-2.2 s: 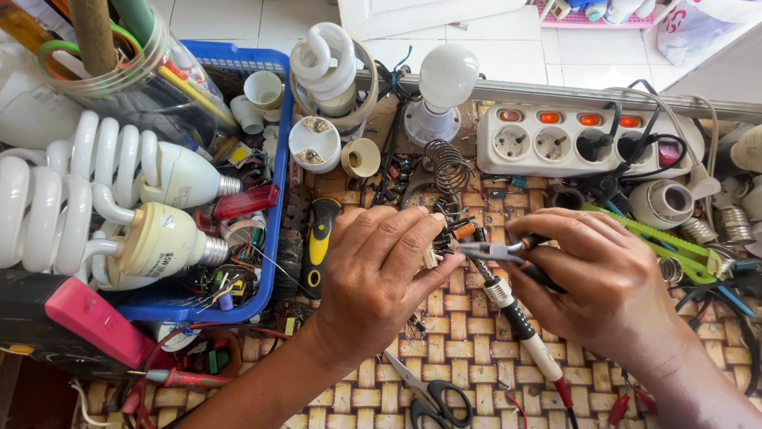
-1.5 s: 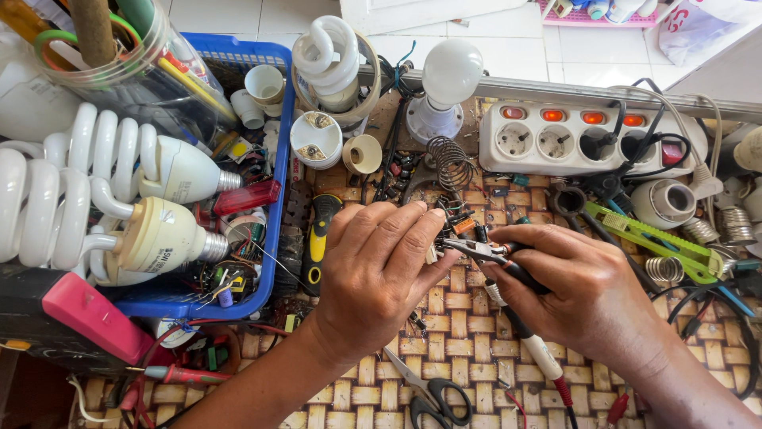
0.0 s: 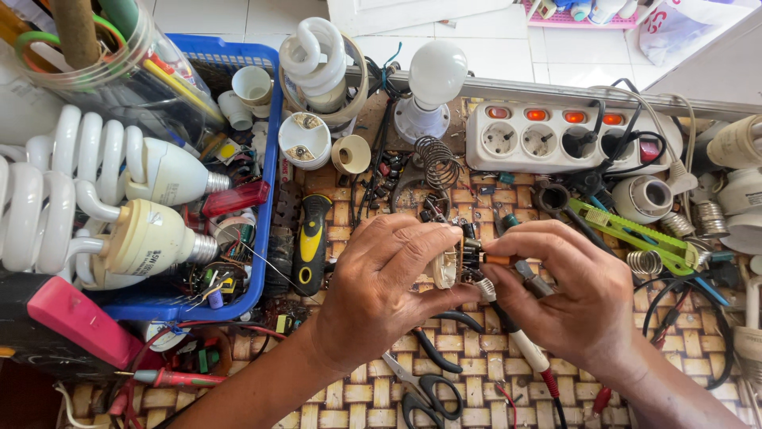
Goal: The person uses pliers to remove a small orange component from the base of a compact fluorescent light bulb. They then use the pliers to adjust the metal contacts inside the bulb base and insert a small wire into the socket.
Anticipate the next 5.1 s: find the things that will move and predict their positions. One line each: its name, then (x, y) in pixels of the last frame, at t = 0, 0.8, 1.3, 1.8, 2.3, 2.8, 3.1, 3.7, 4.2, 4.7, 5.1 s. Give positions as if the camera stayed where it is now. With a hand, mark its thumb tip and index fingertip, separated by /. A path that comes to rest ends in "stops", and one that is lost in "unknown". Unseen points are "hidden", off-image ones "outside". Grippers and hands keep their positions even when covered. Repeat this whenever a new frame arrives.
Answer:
small spiral fluorescent bulb with open base: (443, 267) (347, 210) hidden hidden hidden (371, 229) (368, 232) (375, 278) (366, 359) (402, 408) (399, 386)
small round circuit board: (472, 255) (484, 231) (472, 243) (469, 245) (468, 243) (478, 242) (546, 210) (547, 251) stops
black-handled needle-nose pliers: (431, 328) (431, 328) (431, 328) (431, 328) (431, 328) (431, 328) (431, 328) (431, 328) (427, 332) (496, 321) (460, 334)
left hand: (478, 298)/(455, 238) (390, 226)/(350, 180) (385, 226)/(360, 189) (387, 228)/(362, 194) (373, 230)/(360, 198) (382, 251)/(367, 200) (388, 244)/(370, 191) (397, 288)/(387, 241) (343, 329)/(384, 311) (413, 378)/(428, 374) (406, 359)/(414, 356)
right hand: (489, 266)/(493, 251) (512, 243)/(513, 227) (504, 253)/(500, 232) (501, 253)/(496, 233) (497, 250)/(492, 229) (502, 244)/(501, 224) (570, 217)/(570, 204) (471, 314)/(468, 306) (441, 343)/(439, 325) (501, 343)/(481, 327) (455, 353)/(470, 344)

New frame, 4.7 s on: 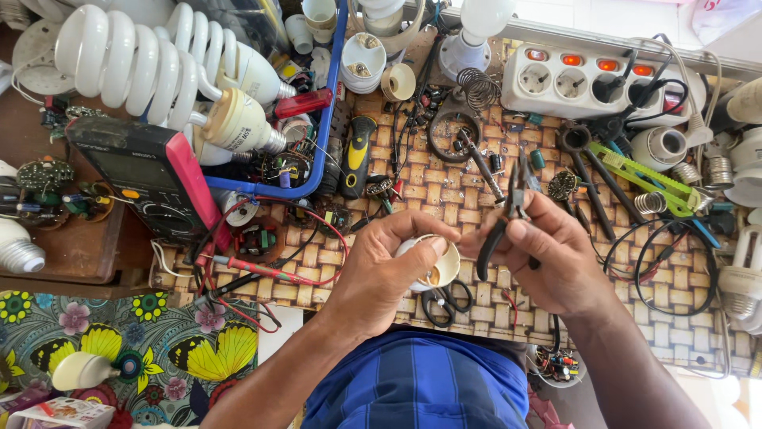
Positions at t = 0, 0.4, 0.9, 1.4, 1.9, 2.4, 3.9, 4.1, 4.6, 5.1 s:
small spiral fluorescent bulb with open base: (431, 265) (429, 253) (426, 274) (432, 282) (433, 285) (429, 275) (434, 281) (440, 287) (432, 282) (425, 288)
black-handled needle-nose pliers: (513, 212) (480, 229) (489, 254) (485, 259) (481, 260) (474, 250) (494, 248) (489, 255) (484, 249) (549, 188)
left hand: (442, 243)/(454, 241) (437, 233)/(443, 233) (437, 252)/(444, 256) (440, 260)/(444, 269) (442, 264)/(441, 274) (440, 256)/(440, 261) (446, 251)/(448, 259) (453, 261)/(451, 267) (445, 253)/(445, 259) (439, 250)/(445, 260)
right hand: (515, 228)/(500, 219) (474, 245)/(488, 237) (476, 258)/(499, 259) (477, 264)/(491, 266) (471, 265)/(504, 276) (468, 251)/(496, 270) (484, 253)/(502, 263) (479, 258)/(490, 262) (474, 248)/(498, 268) (539, 198)/(526, 234)

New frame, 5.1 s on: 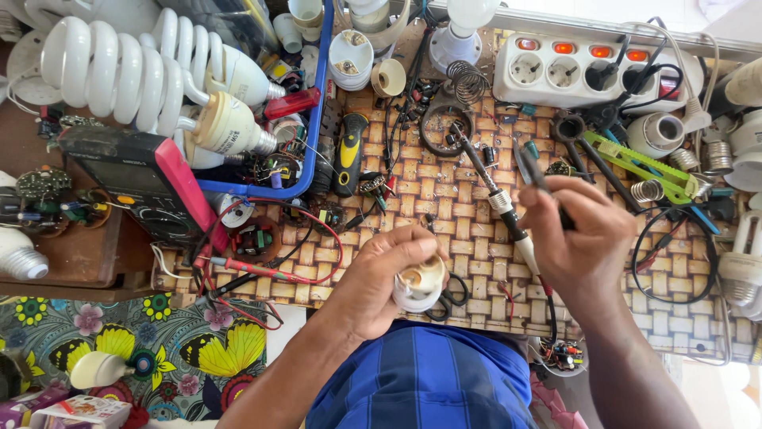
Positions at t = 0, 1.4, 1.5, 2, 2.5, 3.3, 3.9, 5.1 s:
small spiral fluorescent bulb with open base: (419, 284) (417, 265) (417, 263) (422, 265) (390, 241) (400, 262) (413, 276) (412, 296)
black-handled needle-nose pliers: (538, 181) (464, 251) (464, 249) (516, 236) (450, 217) stops
black-handled scissors: (448, 296) (448, 296) (448, 296) (448, 296) (448, 296) (480, 261) (465, 278) (465, 282)
left hand: (432, 246)/(438, 256) (425, 248)/(430, 239) (425, 247)/(427, 241) (425, 243)/(431, 241) (387, 221)/(407, 212) (411, 237)/(420, 235) (427, 253)/(433, 243) (437, 265)/(443, 260)
right hand: (531, 190)/(519, 227) (458, 254)/(487, 268) (462, 251)/(489, 268) (491, 215)/(501, 252) (438, 233)/(459, 224) (499, 290)/(499, 268) (467, 313)/(483, 284) (468, 311)/(483, 287)

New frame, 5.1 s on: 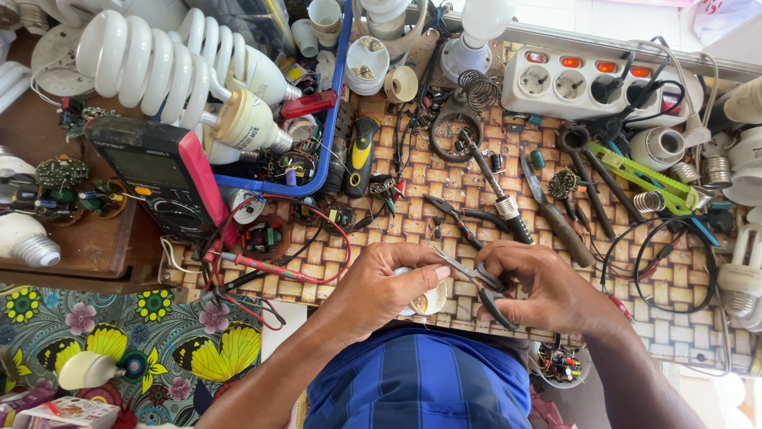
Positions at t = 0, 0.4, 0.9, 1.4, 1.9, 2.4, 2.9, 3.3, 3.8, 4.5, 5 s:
small spiral fluorescent bulb with open base: (424, 296) (424, 299) (425, 304) (422, 306) (424, 308) (418, 306) (412, 266) (411, 253) (400, 250) (394, 248) (405, 254)
black-handled needle-nose pliers: (460, 217) (460, 217) (460, 217) (460, 217) (460, 217) (460, 217) (460, 217) (460, 217) (460, 217) (500, 209) (489, 225)
black-handled scissors: (480, 281) (489, 284) (491, 288) (503, 286) (486, 290) (494, 292) (491, 243) (454, 262) (437, 256) stops
left hand: (449, 266)/(455, 261) (448, 268)/(456, 264) (450, 273)/(461, 272) (449, 278)/(460, 276) (451, 285)/(461, 286) (446, 281)/(456, 283) (414, 252)/(438, 237) (413, 247)/(426, 223) (431, 277)/(401, 227) (428, 260)/(403, 218) (437, 270)/(420, 228)
right hand: (478, 313)/(492, 291) (480, 319)/(489, 296) (483, 322)/(491, 298) (493, 322)/(490, 300) (484, 322)/(493, 305) (486, 317)/(500, 305) (467, 266)/(477, 267) (446, 278)/(473, 262) (466, 240)/(489, 237) (513, 227)/(515, 245) (472, 236)/(476, 252)

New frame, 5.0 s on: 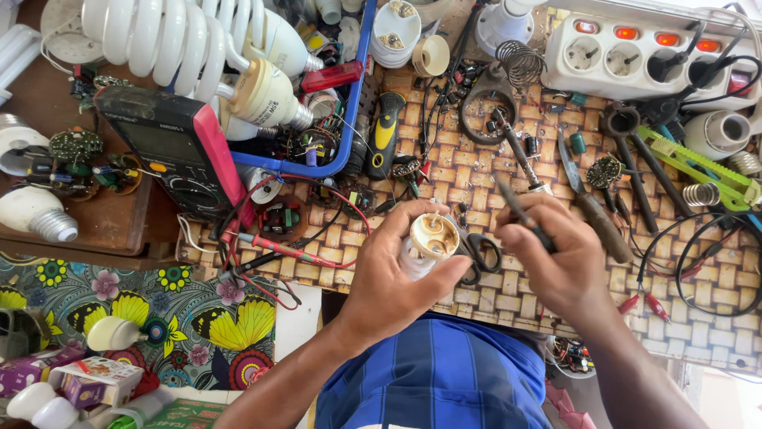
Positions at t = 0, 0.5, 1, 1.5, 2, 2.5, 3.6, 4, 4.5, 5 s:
small spiral fluorescent bulb with open base: (430, 243) (433, 251) (431, 254) (438, 254) (441, 279) (440, 286) (432, 287) (430, 287) (425, 260) (442, 270)
black-handled needle-nose pliers: (522, 214) (485, 236) (485, 240) (488, 243) (493, 255) (497, 258) (497, 253) (495, 240) (494, 227) (492, 208)
left hand: (464, 263)/(446, 216) (429, 234)/(444, 224) (436, 236)/(441, 226) (444, 234)/(441, 235) (460, 255)/(463, 255) (455, 266)/(455, 270) (451, 263)/(443, 269) (455, 261)/(447, 267) (421, 218)/(442, 237) (441, 221)/(441, 240)
right hand: (502, 226)/(504, 243) (483, 245)/(499, 246) (485, 247)/(506, 264) (491, 251)/(506, 265) (492, 263)/(497, 271) (493, 267)/(503, 269) (489, 265)/(505, 265) (540, 229)/(522, 246) (484, 235)/(507, 242) (461, 252)/(449, 236)

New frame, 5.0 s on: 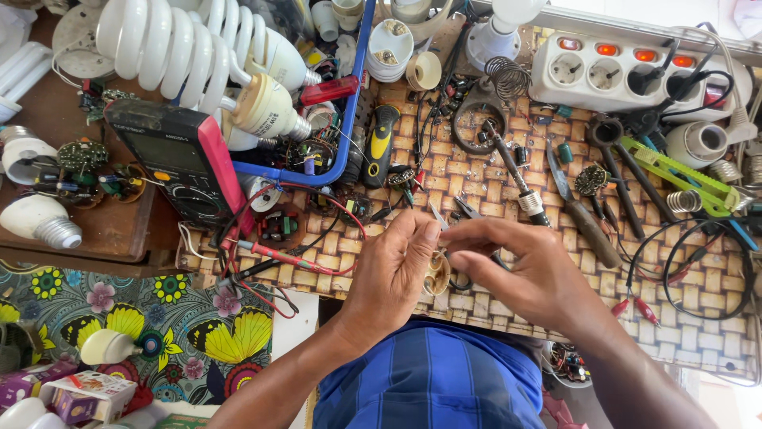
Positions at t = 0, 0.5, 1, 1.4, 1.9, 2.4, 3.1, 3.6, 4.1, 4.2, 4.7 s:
small spiral fluorescent bulb with open base: (435, 274) (437, 275) (436, 288) (432, 286) (415, 278) (402, 284) (413, 291) stops
black-handled scissors: (454, 250) (454, 250) (454, 250) (454, 250) (458, 248) (478, 235) (466, 286) (463, 279) (469, 280) (469, 282) (458, 260)
left hand: (433, 227)/(434, 246) (440, 229)/(442, 245) (457, 242)/(459, 245) (454, 241)/(461, 243) (432, 236)/(439, 240) (423, 239)/(426, 246) (436, 250)/(432, 264) (433, 249)/(431, 259) (433, 250)/(430, 262) stops
right hand: (453, 257)/(441, 242) (460, 248)/(458, 243) (465, 231)/(463, 231) (463, 228)/(456, 233) (455, 275)/(482, 267) (490, 268)/(492, 252) (462, 323)/(465, 294) (469, 308)/(470, 292) (474, 305)/(475, 302) (468, 309)/(477, 303) (459, 283)/(478, 257)

